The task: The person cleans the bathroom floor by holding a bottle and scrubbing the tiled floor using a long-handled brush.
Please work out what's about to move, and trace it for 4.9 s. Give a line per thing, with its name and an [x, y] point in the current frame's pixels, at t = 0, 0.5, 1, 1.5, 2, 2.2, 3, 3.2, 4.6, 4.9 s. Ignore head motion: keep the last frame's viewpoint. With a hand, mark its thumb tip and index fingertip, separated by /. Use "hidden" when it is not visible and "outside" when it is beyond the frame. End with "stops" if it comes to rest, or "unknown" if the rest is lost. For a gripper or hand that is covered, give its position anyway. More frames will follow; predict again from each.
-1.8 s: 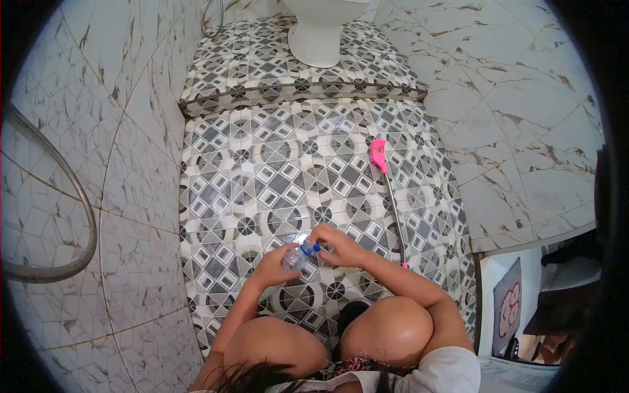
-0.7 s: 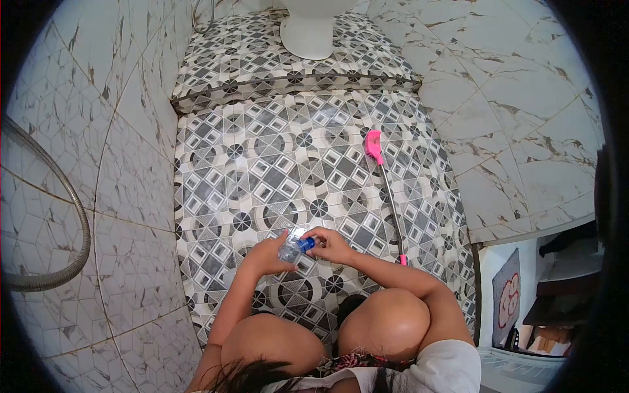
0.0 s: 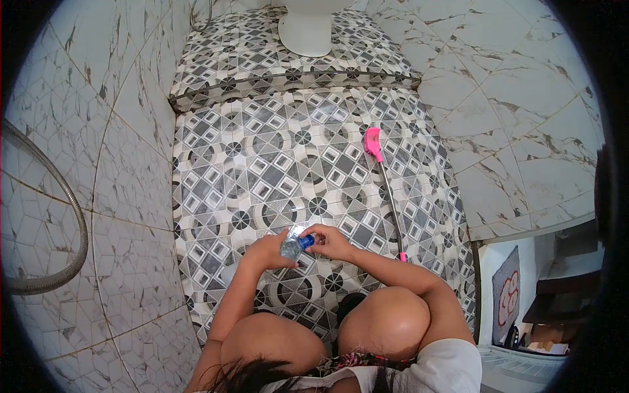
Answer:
clear plastic bottle: [288, 250] [282, 238] [284, 235] [291, 239] [265, 232] [262, 230] [225, 224] [221, 227] [186, 233] [189, 233]
blue bottle cap: [309, 240] [330, 204] [333, 195] [307, 224] [267, 213] [262, 213] [214, 208] [211, 212] [170, 224] [174, 225]
pink long-handled scrub brush: [386, 184] [386, 184] [386, 184] [386, 184] [387, 187] [387, 186] [383, 227] [325, 253] [330, 251] [308, 259]
left hand: [294, 269]/[284, 230] [293, 254]/[275, 217] [296, 252]/[277, 215] [303, 254]/[289, 215] [284, 238]/[260, 209] [276, 235]/[254, 211] [239, 221]/[213, 210] [235, 224]/[210, 213] [197, 224]/[173, 222] [198, 226]/[174, 222]
right hand: [310, 252]/[303, 237] [333, 213]/[333, 198] [334, 205]/[333, 192] [314, 231]/[308, 218] [385, 201]/[396, 195] [386, 205]/[393, 203] [394, 238]/[402, 241] [348, 254]/[356, 253] [349, 253]/[360, 252] [330, 258]/[340, 257]

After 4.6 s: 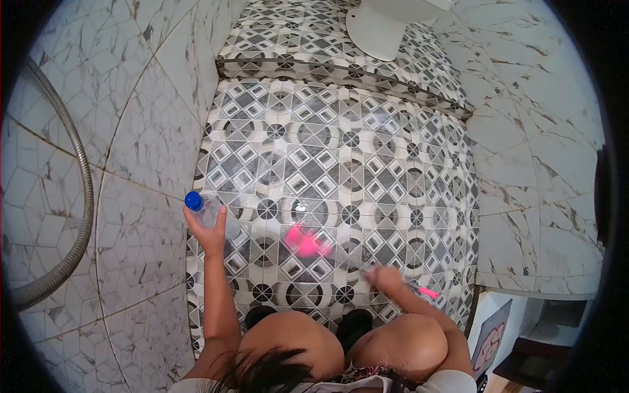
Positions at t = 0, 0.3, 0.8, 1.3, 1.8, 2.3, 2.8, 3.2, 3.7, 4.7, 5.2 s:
clear plastic bottle: [210, 214] [213, 216] [208, 220] [215, 222] [244, 220] [239, 224] [230, 223] [224, 222] [235, 219] [246, 222] [243, 224]
blue bottle cap: [194, 200] [198, 202] [190, 214] [193, 213] [224, 205] [220, 210] [218, 210] [214, 212] [228, 211] [243, 213] [235, 217]
pink long-handled scrub brush: [352, 264] [330, 268] [328, 260] [378, 273] [440, 279] [431, 265] [398, 203] [385, 178] [362, 199] [366, 239] [354, 241]
left hand: [225, 208]/[197, 199] [226, 210]/[198, 199] [219, 215]/[191, 204] [223, 216]/[196, 203] [253, 215]/[227, 196] [251, 220]/[224, 200] [244, 220]/[207, 202] [242, 221]/[208, 209] [252, 218]/[223, 205] [263, 223]/[235, 209] [261, 227]/[233, 214]
right hand: [369, 270]/[379, 271] [351, 271]/[360, 272] [348, 260]/[361, 262] [387, 281]/[396, 281] [431, 294]/[434, 303] [419, 279]/[421, 284] [395, 211]/[400, 218] [377, 191]/[382, 194] [364, 208]/[369, 211] [378, 246]/[384, 250] [369, 242]/[376, 246]

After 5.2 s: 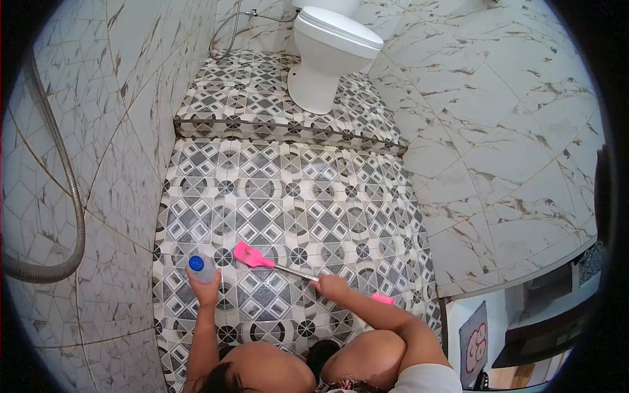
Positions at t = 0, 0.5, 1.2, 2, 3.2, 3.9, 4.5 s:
clear plastic bottle: [202, 269] [188, 279] [190, 279] [190, 278] [188, 278] [162, 309] [145, 313]
blue bottle cap: [196, 262] [176, 276] [177, 275] [180, 277] [174, 272] [137, 314] [115, 323]
pink long-handled scrub brush: [303, 275] [293, 260] [310, 222] [302, 215] [323, 302] [289, 227] [223, 313]
left hand: [219, 270]/[193, 260] [201, 274]/[180, 269] [205, 277]/[187, 268] [205, 277]/[189, 269] [203, 279]/[188, 267] [178, 308]/[155, 297] [161, 314]/[139, 303]
right hand: [319, 276]/[327, 280] [309, 262]/[315, 264] [307, 234]/[313, 239] [298, 232]/[307, 234] [335, 304]/[346, 302] [289, 245]/[297, 249] [227, 307]/[237, 303]

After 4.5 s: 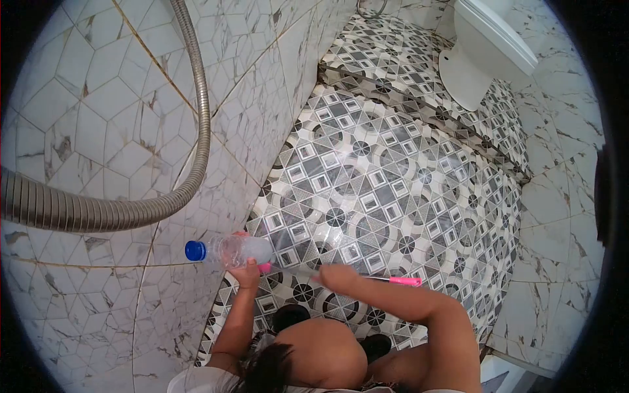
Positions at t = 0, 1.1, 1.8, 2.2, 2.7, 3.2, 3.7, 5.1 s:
clear plastic bottle: [234, 251] [295, 240] [321, 228] [321, 231] [323, 234] [322, 233] [325, 233] [327, 235]
blue bottle cap: [195, 251] [289, 225] [316, 219] [313, 226] [316, 230] [320, 230] [324, 233] [326, 238]
pink long-handled scrub brush: [313, 274] [431, 217] [465, 240] [421, 188] [423, 225] [431, 196] [428, 174] [389, 164]
left hand: [254, 258]/[231, 237] [312, 252]/[292, 231] [337, 238]/[317, 217] [337, 239]/[326, 221] stops
right hand: [321, 270]/[330, 268] [426, 229]/[433, 234] [470, 267]/[471, 273] [439, 215]/[440, 216] [443, 252]/[444, 255] [434, 226]/[436, 226] [424, 201]/[427, 202] [395, 187]/[400, 195]

